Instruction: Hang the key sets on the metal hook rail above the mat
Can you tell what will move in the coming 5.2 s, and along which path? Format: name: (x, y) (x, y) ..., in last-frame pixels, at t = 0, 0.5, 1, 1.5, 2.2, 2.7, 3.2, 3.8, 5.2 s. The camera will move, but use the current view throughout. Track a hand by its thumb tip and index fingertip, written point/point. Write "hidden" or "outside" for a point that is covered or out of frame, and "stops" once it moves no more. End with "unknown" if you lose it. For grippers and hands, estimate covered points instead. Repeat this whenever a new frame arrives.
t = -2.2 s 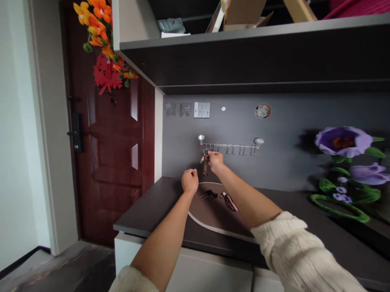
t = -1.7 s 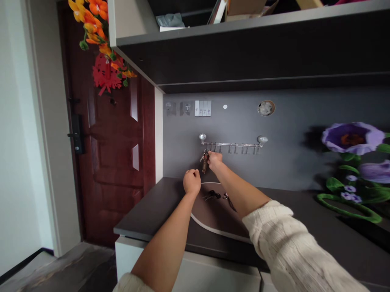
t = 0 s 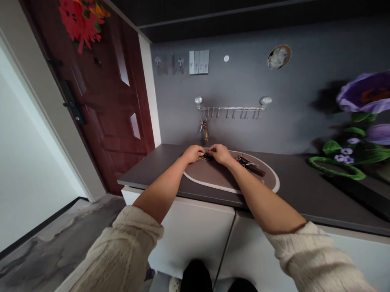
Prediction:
key set with black head: (207, 156) (206, 156) (206, 155) (205, 148) (208, 146) (210, 142) (211, 121) (209, 121) (208, 124)
left hand: (204, 154)/(206, 155) (203, 152)/(204, 154) (203, 148)/(205, 150) (205, 142)/(205, 143) (207, 141)/(207, 141) (205, 141)/(206, 142) (202, 144)/(204, 146) (200, 144)/(201, 145) (203, 151)/(205, 150)
right hand: (209, 153)/(209, 152) (209, 155)/(208, 154) (208, 153)/(208, 152) (207, 145)/(207, 146) (210, 142)/(209, 143) (212, 138)/(213, 140) (213, 119)/(212, 119) (210, 117)/(210, 117) (214, 142)/(212, 142)

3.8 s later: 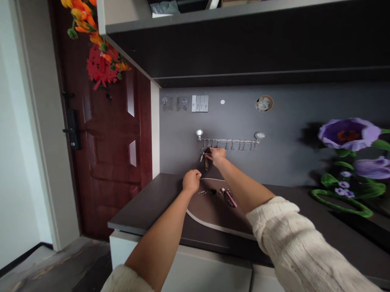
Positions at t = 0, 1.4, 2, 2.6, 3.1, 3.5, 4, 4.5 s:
silver key set: (204, 192) (204, 192) (204, 192) (209, 193) (207, 191) (209, 188) (213, 186) (216, 183)
left hand: (201, 175)/(202, 176) (204, 183)/(206, 182) (209, 188)/(208, 189) (207, 189)/(207, 189) (209, 184)/(208, 184) (210, 180)/(208, 179) (211, 178)/(210, 177) (211, 173)/(210, 174)
right hand: (209, 148)/(210, 148) (215, 174)/(214, 173) (216, 187)/(213, 188) (215, 188)/(213, 188) (214, 188)/(213, 187) (213, 184)/(212, 183) (213, 181)/(213, 182) (217, 178)/(216, 180)

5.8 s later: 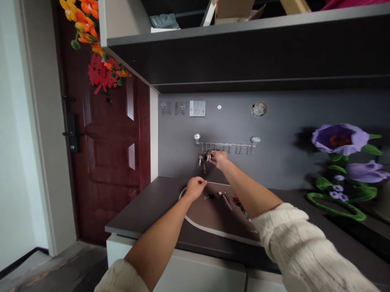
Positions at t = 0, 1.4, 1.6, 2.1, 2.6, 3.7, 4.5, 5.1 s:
key set with round black fob: (211, 196) (211, 196) (211, 196) (211, 196) (210, 195) (214, 189) (218, 179) (217, 156)
left hand: (206, 181)/(206, 185) (206, 184)/(206, 185) (207, 187)/(208, 188) (207, 194)/(211, 193) (207, 191)/(209, 192) (214, 184)/(213, 184) (210, 184)/(211, 187) (208, 184)/(210, 187)
right hand: (211, 152)/(211, 151) (217, 167)/(216, 166) (217, 177)/(217, 176) (216, 193)/(215, 191) (215, 193)/(215, 192) (215, 185)/(214, 187) (220, 175)/(220, 177) (219, 155)/(218, 154)

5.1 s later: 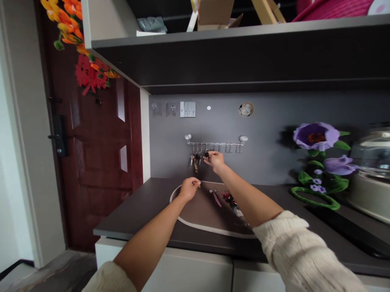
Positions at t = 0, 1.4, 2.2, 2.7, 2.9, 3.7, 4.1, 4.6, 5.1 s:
key set with pink loop strap: (216, 198) (216, 198) (216, 198) (212, 200) (210, 198) (208, 189) (209, 189) (209, 185) (213, 193)
left hand: (199, 182)/(201, 185) (198, 182)/(199, 184) (214, 190)/(212, 196) (212, 195)/(211, 199) (211, 194)/(212, 200) (208, 182)/(209, 184) (208, 181)/(209, 183) (204, 182)/(205, 180) (203, 175)/(204, 179)
right hand: (209, 154)/(209, 153) (208, 157)/(208, 156) (217, 184)/(216, 181) (219, 186)/(216, 184) (219, 186)/(216, 184) (213, 183)/(211, 184) (215, 183)/(213, 184) (218, 179)/(217, 181) (219, 176)/(218, 178)

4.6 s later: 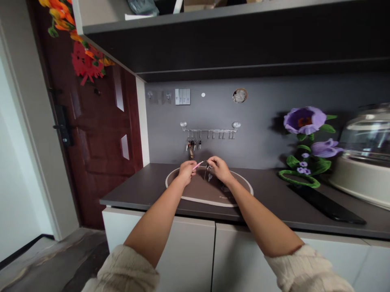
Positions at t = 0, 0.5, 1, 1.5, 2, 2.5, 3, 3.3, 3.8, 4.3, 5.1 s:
key set with pink loop strap: (201, 166) (204, 172) (203, 165) (205, 152) (205, 144) (206, 146) stops
left hand: (197, 165)/(199, 163) (196, 158)/(197, 162) (198, 161)/(200, 164) (194, 161)/(196, 164) (195, 162)/(197, 166) (196, 163)/(197, 166) (197, 163)/(198, 167) (200, 166)/(201, 168) (201, 169)/(202, 170) stops
right hand: (209, 161)/(208, 163) (211, 158)/(210, 161) (208, 156)/(209, 158) (211, 142)/(211, 143) (212, 136)/(211, 135) (212, 138)/(210, 137) (212, 141)/(210, 140) (212, 146)/(210, 146) (211, 169)/(210, 170) (209, 173)/(212, 174) (210, 173)/(210, 173)

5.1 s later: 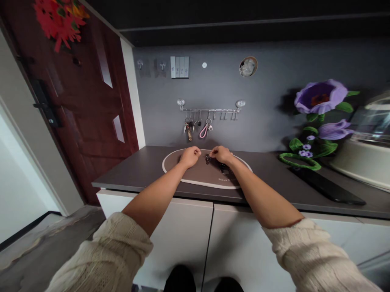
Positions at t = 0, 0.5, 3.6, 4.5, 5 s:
small key set with gray tag: (208, 158) (207, 157) hidden (213, 127) (213, 127)
left hand: (200, 153)/(201, 154) (200, 153)/(201, 155) (203, 154)/(204, 156) (208, 157)/(210, 155) (215, 159)/(216, 160)

